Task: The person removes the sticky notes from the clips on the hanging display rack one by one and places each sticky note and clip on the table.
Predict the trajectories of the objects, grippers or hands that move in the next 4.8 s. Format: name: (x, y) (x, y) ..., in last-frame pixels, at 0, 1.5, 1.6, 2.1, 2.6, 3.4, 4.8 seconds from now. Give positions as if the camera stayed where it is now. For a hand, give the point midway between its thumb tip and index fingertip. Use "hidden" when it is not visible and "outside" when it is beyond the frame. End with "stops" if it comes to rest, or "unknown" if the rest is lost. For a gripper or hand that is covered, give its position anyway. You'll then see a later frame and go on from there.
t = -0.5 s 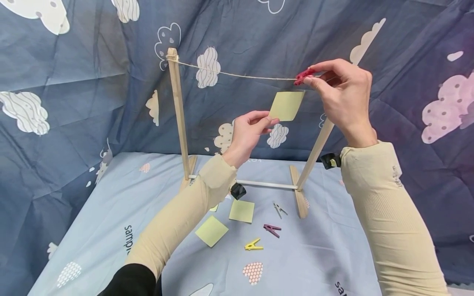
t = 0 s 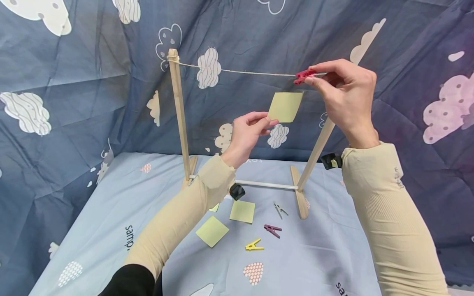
yellow sticky note: (285, 107) (278, 110) (278, 112) (275, 118) (270, 125) (262, 134) (243, 151)
red clothespin: (304, 76) (307, 78) (308, 79) (315, 83) (315, 94) (316, 111) (320, 131)
left hand: (279, 116) (273, 119) (272, 119) (270, 123) (264, 128) (256, 136) (245, 150)
right hand: (317, 73) (321, 76) (322, 77) (326, 81) (327, 91) (330, 106) (335, 125)

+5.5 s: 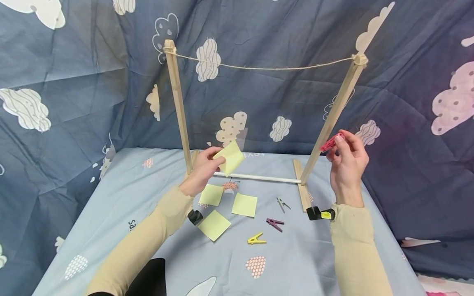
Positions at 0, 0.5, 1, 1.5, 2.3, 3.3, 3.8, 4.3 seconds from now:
yellow sticky note: (230, 157) (217, 167) (204, 178) (205, 194) (200, 213) (197, 216) stops
red clothespin: (331, 142) (330, 154) (326, 166) (313, 183) (296, 224) (284, 244) (282, 245) (280, 245)
left hand: (233, 156) (222, 168) (212, 182) (208, 198) (205, 216) (205, 227) stops
right hand: (346, 133) (343, 144) (338, 156) (322, 174) (302, 215) (291, 235) stops

